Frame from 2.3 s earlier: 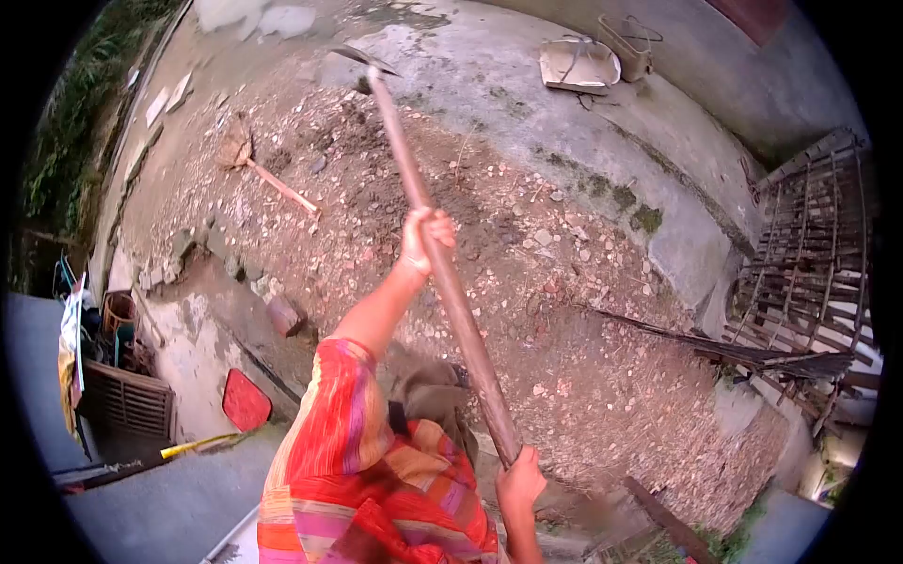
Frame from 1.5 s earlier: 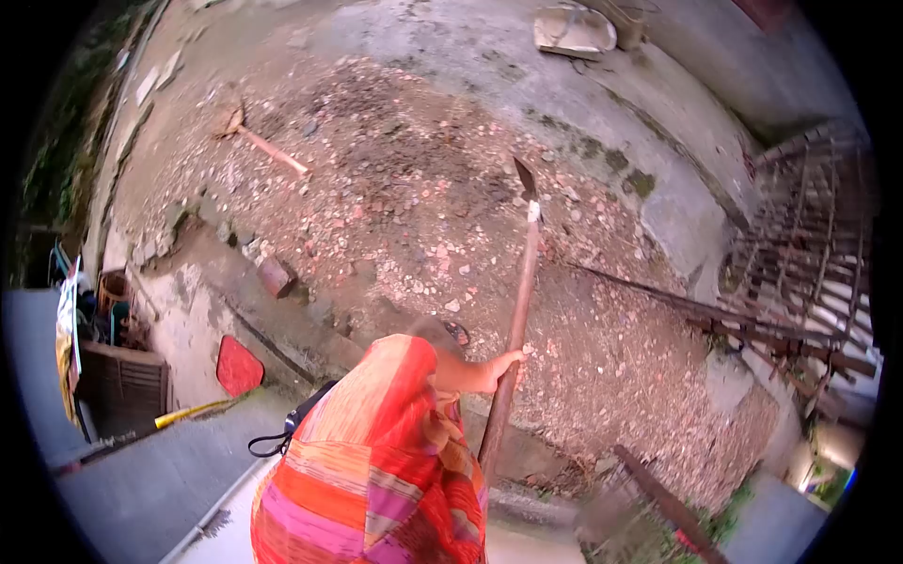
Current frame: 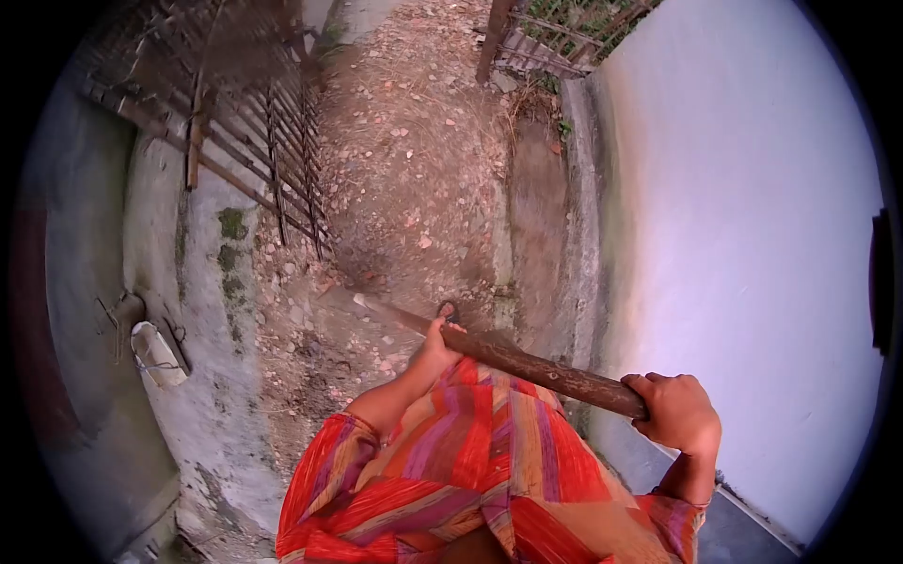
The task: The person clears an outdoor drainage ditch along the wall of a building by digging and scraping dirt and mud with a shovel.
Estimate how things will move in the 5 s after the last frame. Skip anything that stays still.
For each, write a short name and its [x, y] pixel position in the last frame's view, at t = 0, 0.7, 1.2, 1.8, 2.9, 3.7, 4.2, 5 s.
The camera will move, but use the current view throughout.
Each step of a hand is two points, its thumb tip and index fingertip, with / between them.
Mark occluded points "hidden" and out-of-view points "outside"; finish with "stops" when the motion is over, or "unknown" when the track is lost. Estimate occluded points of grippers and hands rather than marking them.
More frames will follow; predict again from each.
long wooden-handled shovel: [473, 345] [510, 353] [518, 383] [493, 349] [566, 260] [565, 111] [566, 87] [568, 142]
left hand: [443, 317]/[447, 324] [468, 324]/[472, 332] [470, 347]/[473, 356] [449, 327]/[456, 336] [559, 257]/[557, 267] [562, 136]/[546, 134] [564, 103]/[551, 93] [566, 156]/[554, 147]
right hand: [646, 416]/[637, 387] [652, 434]/[647, 408] [621, 467]/[622, 442] [629, 426]/[625, 396] [695, 408]/[686, 392] [642, 194]/[646, 179] [570, 133]/[573, 139] [571, 220]/[579, 222]

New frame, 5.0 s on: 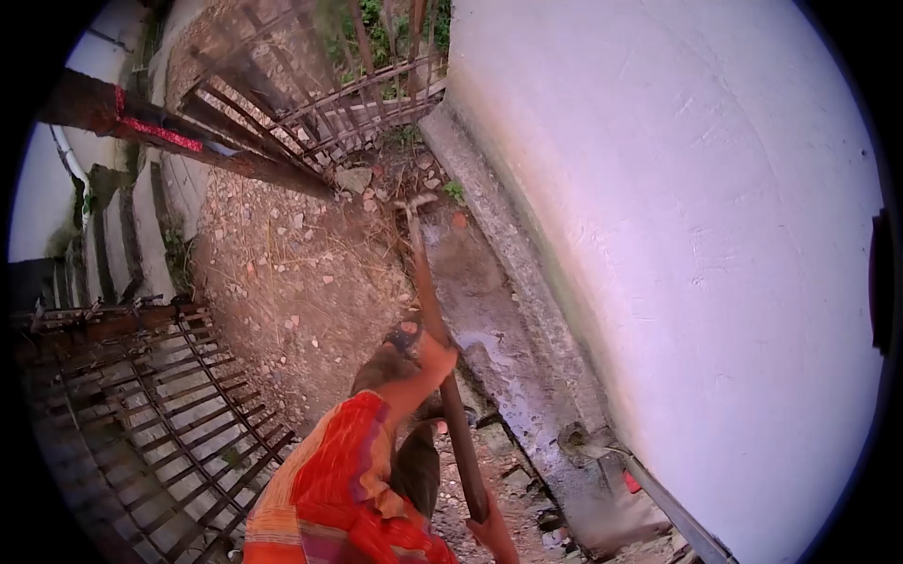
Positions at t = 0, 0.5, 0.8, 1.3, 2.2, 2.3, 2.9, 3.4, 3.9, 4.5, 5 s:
long wooden-handled shovel: [440, 338] [415, 259] [419, 317] [420, 323] [424, 337] [424, 343] [365, 260] [361, 279] [409, 261] [437, 363] [471, 397]
left hand: [451, 348]/[431, 335] [427, 265]/[410, 255] [428, 322]/[411, 311] [437, 345]/[411, 320] [439, 347]/[423, 343] [440, 359]/[424, 352] [388, 258]/[375, 252] [382, 276]/[362, 263] [433, 266]/[420, 264] [453, 379]/[436, 370] [489, 413]/[484, 416]
right hand: [469, 520]/[487, 492] [430, 429]/[447, 403] [430, 492]/[447, 469] [440, 515]/[461, 494] [448, 523]/[468, 499] [448, 536]/[468, 513] [367, 440]/[391, 414] [374, 469]/[393, 442] [439, 447]/[458, 423] [455, 556]/[471, 538] outside

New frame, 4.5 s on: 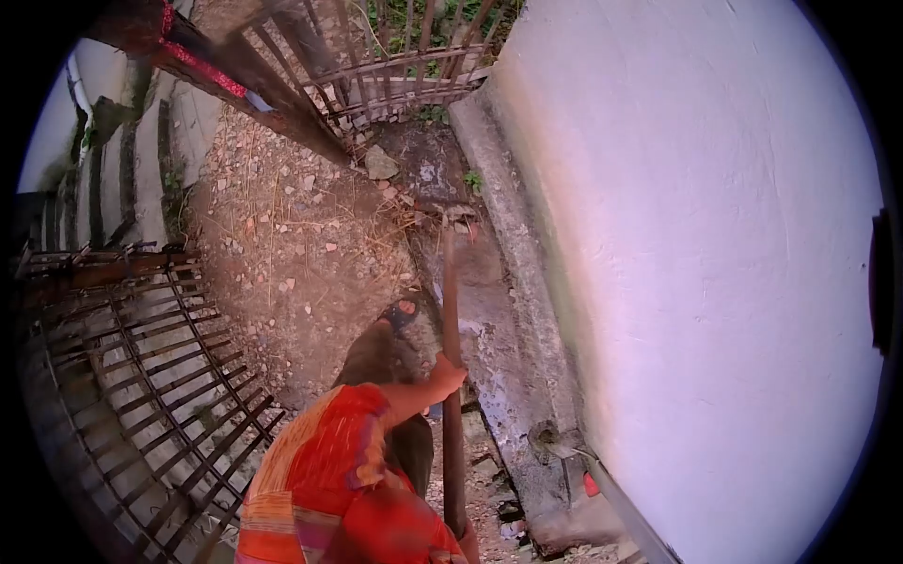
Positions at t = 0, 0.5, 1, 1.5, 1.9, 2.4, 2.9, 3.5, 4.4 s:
long wooden-handled shovel: [451, 352] [477, 388] [484, 414] [463, 303] [446, 303] [460, 390] [468, 519] [436, 537] [456, 550]
left hand: [465, 369]/[447, 358] [488, 405]/[484, 407] [491, 414]/[490, 419] [474, 308]/[473, 312] [458, 306]/[456, 307] [467, 387]/[465, 389] [461, 492]/[458, 492] [435, 507]/[432, 509] [479, 555]/[479, 555]
right hand: [450, 540]/[464, 522] outside/[521, 562] [507, 561]/[517, 551] [489, 448]/[499, 438] [459, 432]/[468, 424] [473, 508]/[478, 503] outside outside outside

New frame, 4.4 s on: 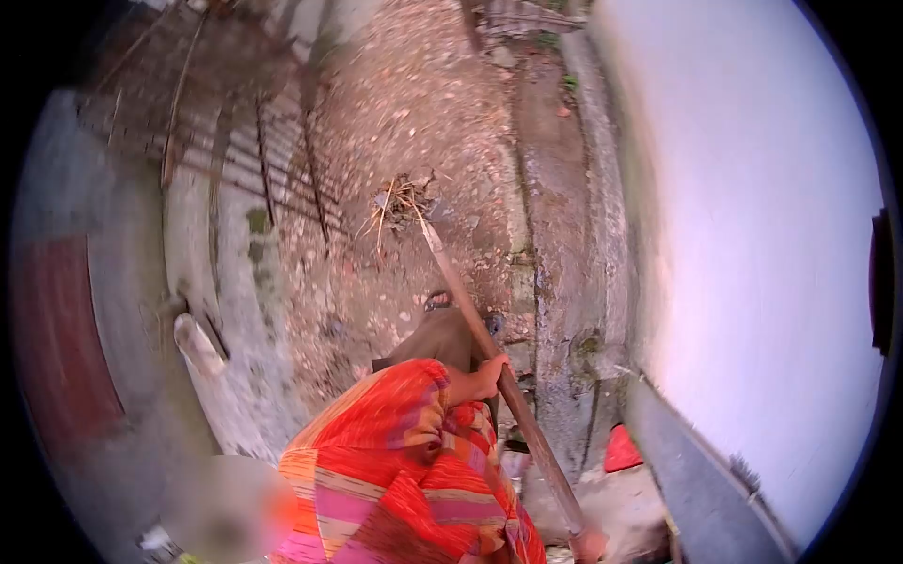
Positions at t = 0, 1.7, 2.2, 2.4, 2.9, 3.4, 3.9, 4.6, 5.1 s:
long wooden-handled shovel: [483, 338] hidden [352, 450] [339, 428] [335, 424] [460, 294] [596, 224] [570, 199] [571, 209]

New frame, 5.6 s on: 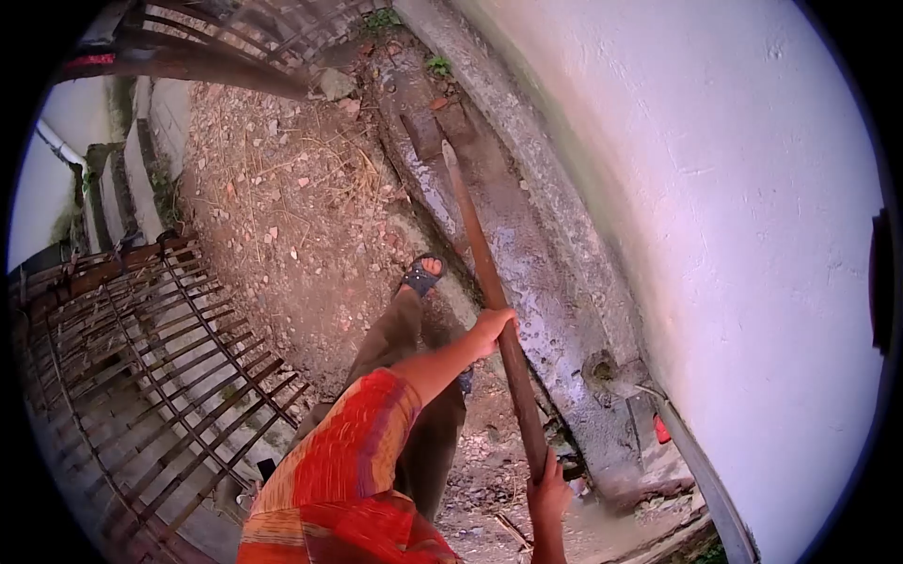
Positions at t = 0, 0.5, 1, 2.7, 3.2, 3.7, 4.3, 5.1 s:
long wooden-handled shovel: [494, 296] [474, 196] [435, 181] [464, 471] [417, 502] [387, 520] outside outside
left hand: [516, 312]/[515, 318] [494, 199]/[492, 203] [451, 186]/[449, 193] [517, 522]/[518, 523] unknown
right hand: [533, 481]/[556, 449] [549, 365]/[562, 326] [474, 331]/[488, 313] outside unknown

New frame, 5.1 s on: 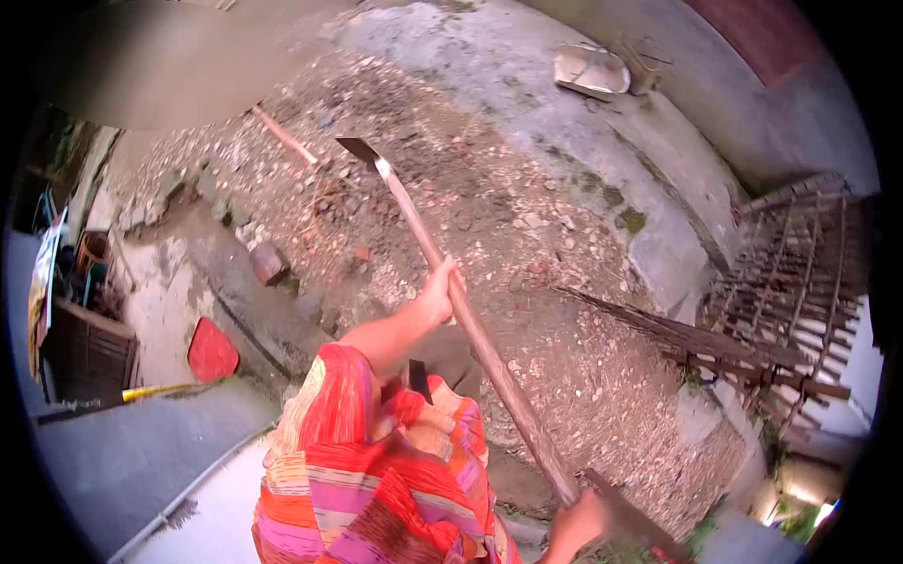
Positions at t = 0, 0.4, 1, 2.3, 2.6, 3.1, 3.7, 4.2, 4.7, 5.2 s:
long wooden-handled shovel: [449, 285] [535, 414] [511, 512] [476, 505] [472, 488] [471, 482] [513, 512] [526, 508] [545, 492] [544, 481]
left hand: [455, 262]/[454, 271] [536, 412]/[532, 414] [487, 498]/[484, 495] [450, 495]/[450, 491] [454, 488]/[455, 481] [458, 488]/[459, 482] [505, 509]/[504, 506] [520, 506]/[521, 502] [539, 492]/[540, 487] [539, 480]/[541, 479]
right hand: [573, 509]/[578, 501] outside outside [443, 533]/[430, 527] [432, 507]/[422, 501] [421, 482]/[414, 480] [486, 513]/[475, 511] [509, 497]/[498, 492] [546, 462]/[533, 456] [539, 438]/[529, 436]

